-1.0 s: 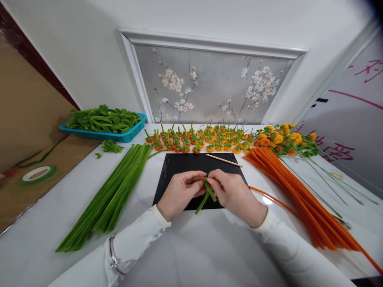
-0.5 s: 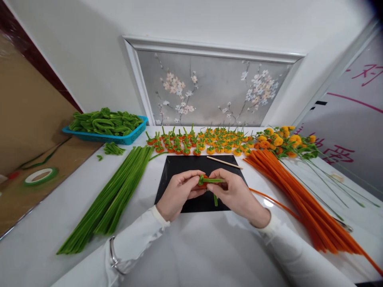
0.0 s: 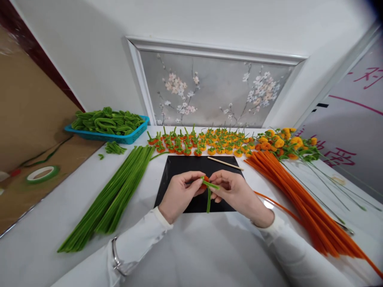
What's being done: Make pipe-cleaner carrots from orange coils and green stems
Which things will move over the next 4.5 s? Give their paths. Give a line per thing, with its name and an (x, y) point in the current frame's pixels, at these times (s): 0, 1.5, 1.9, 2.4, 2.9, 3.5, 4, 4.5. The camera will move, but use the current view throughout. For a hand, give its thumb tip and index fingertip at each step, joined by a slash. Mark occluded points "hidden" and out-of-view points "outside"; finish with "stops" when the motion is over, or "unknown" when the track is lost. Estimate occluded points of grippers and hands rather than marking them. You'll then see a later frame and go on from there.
orange pipe-cleaner carrot with green stem: (205, 183) (205, 194) (206, 184) (207, 188) (207, 187) (203, 182) (204, 185) (205, 186)
left hand: (206, 180)/(207, 178) (210, 187)/(208, 186) (204, 181)/(209, 181) (205, 184)/(209, 185) (209, 184)/(208, 184) (203, 174)/(202, 180) (206, 182)/(205, 181) (207, 184)/(205, 186)
right hand: (208, 187)/(209, 183) (212, 188)/(206, 192) (211, 179)/(215, 193) (211, 188)/(209, 195) (214, 183)/(210, 184) (203, 193)/(209, 204) (209, 192)/(210, 198) (207, 185)/(210, 186)

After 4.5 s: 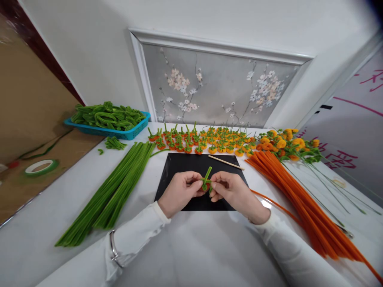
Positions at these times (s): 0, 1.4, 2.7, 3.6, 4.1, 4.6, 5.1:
left hand: (208, 183)/(206, 184) (209, 183)/(203, 184) (206, 182)/(208, 184) (212, 183)/(208, 184) (206, 180)/(207, 176) (207, 181)/(209, 175) (208, 181)/(211, 183)
right hand: (208, 183)/(210, 185) (207, 184)/(208, 183) (208, 182)/(212, 194) (213, 182)/(215, 189) (217, 179)/(216, 182) (218, 182)/(214, 183) (221, 176)/(212, 175)

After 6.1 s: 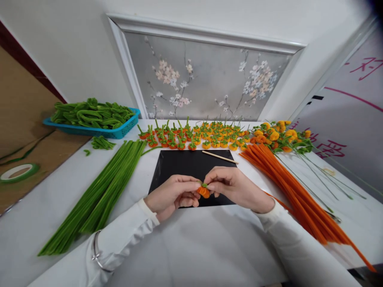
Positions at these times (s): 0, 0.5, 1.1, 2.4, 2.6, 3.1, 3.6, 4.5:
orange pipe-cleaner carrot with green stem: (204, 191) (206, 189) (206, 192) (207, 188) (204, 181) (196, 168) (196, 169) (198, 173)
left hand: (204, 186)/(205, 189) (205, 184)/(205, 188) (207, 186)/(206, 189) (209, 183)/(208, 185) (208, 181)/(206, 178) (197, 173)/(196, 165) (197, 173)/(196, 165) (195, 174)/(197, 171)
right hand: (208, 187)/(206, 188) (207, 185)/(208, 188) (208, 188)/(210, 189) (210, 185)/(210, 187) (210, 182)/(206, 186) (204, 172)/(206, 172) (199, 175)/(200, 169) (204, 174)/(203, 180)

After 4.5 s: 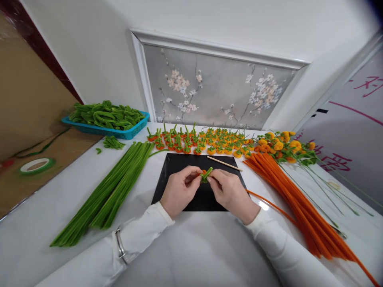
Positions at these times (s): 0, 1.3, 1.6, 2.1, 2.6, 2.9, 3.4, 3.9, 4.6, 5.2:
left hand: (202, 177)/(204, 175) (205, 180)/(209, 177) (207, 186)/(209, 176) (199, 180)/(202, 167) (200, 184)/(208, 171) (203, 182)/(211, 174) (203, 177)/(209, 173) (203, 177)/(201, 172) (206, 186)/(205, 165) (197, 177)/(203, 166)
right hand: (211, 178)/(209, 184) (215, 177)/(208, 165) (214, 177)/(208, 179) (210, 189)/(204, 188) (209, 181)/(205, 175) (210, 181)/(203, 179) (207, 177)/(208, 180) (206, 177)/(207, 179) (208, 175)/(210, 177) (197, 187)/(198, 192)

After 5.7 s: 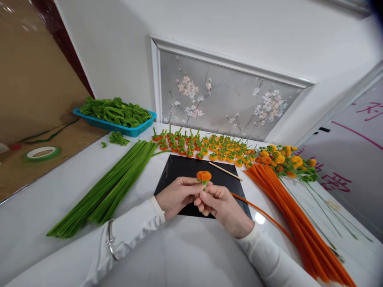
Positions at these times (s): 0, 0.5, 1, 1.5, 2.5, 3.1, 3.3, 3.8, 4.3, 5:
left hand: (209, 185)/(211, 194) (208, 186)/(205, 196) (208, 185)/(207, 194) (203, 181)/(204, 183) (200, 183)/(209, 183) (204, 190)/(210, 173) (206, 189)/(210, 177) (208, 183)/(209, 177) (206, 183)/(209, 181) (203, 175)/(209, 176)
right hand: (201, 192)/(197, 203) (213, 184)/(208, 176) (216, 182)/(210, 172) (211, 185)/(208, 176) (205, 192)/(207, 171) (213, 186)/(209, 178) (214, 186)/(209, 179) (213, 187)/(207, 181) (213, 186)/(205, 181) (214, 186)/(207, 175)

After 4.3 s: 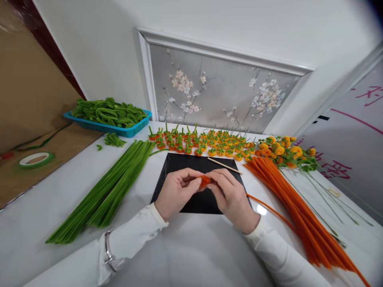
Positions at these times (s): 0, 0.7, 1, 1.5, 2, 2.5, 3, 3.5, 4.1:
orange pipe-cleaner carrot with green stem: (204, 182) (204, 178) (203, 174) (199, 178) (197, 178) (201, 176) (204, 179) stops
left hand: (204, 180)/(207, 178) (201, 172)/(207, 173) (198, 170)/(203, 166) (201, 178)/(203, 170) (200, 179)/(204, 169) (206, 185)/(206, 167) (205, 186)/(208, 171) (207, 189)/(213, 176) (206, 183)/(210, 171)
right hand: (212, 183)/(204, 178) (213, 182)/(205, 172) (215, 181)/(208, 169) (209, 185)/(200, 176) (210, 184)/(201, 173) (213, 183)/(206, 179) (212, 185)/(204, 180) (214, 186)/(204, 183) (214, 183)/(207, 179)

